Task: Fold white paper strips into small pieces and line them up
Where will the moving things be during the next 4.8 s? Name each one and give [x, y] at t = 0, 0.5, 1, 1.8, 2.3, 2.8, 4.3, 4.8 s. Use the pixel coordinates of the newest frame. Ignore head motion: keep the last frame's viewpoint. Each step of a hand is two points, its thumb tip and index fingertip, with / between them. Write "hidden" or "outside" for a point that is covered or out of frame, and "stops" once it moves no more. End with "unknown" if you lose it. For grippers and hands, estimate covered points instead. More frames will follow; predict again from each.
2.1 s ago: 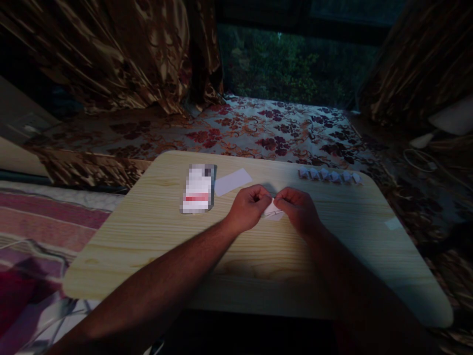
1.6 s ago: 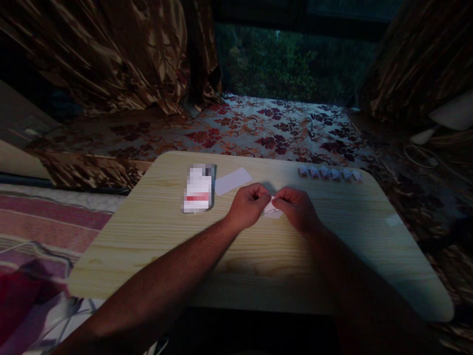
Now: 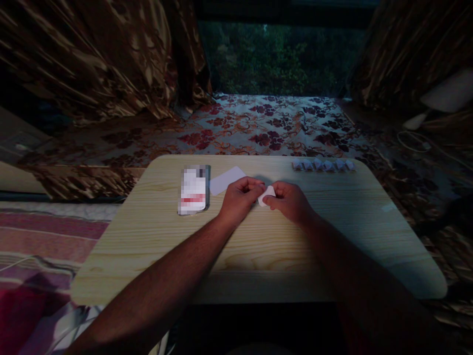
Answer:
folded white paper piece: [266, 195] [269, 193] [260, 182] [260, 186] [260, 185] [260, 186] [263, 186] [264, 186]
left hand: [264, 189]/[263, 186] [269, 199]/[267, 196] [262, 189]/[256, 190] [264, 193]/[265, 193] [264, 193]/[264, 193] [263, 189]/[264, 193] [267, 195]/[263, 188] [268, 195]/[264, 188]
right hand: [264, 200]/[267, 198] [272, 188]/[274, 181] [272, 187]/[276, 187] [272, 192]/[267, 195] [271, 193]/[264, 197] [269, 188]/[270, 193] [269, 192]/[271, 198] [270, 192]/[273, 198]

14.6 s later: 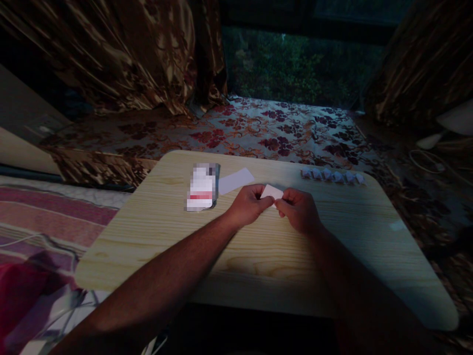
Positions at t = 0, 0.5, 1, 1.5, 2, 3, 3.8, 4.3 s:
left hand: [276, 200]/[274, 201] [269, 187]/[263, 176] [244, 171]/[236, 152] [238, 173]/[231, 153] [250, 196]/[252, 177] [250, 213]/[241, 187] [279, 199]/[274, 199] [276, 198]/[273, 200]

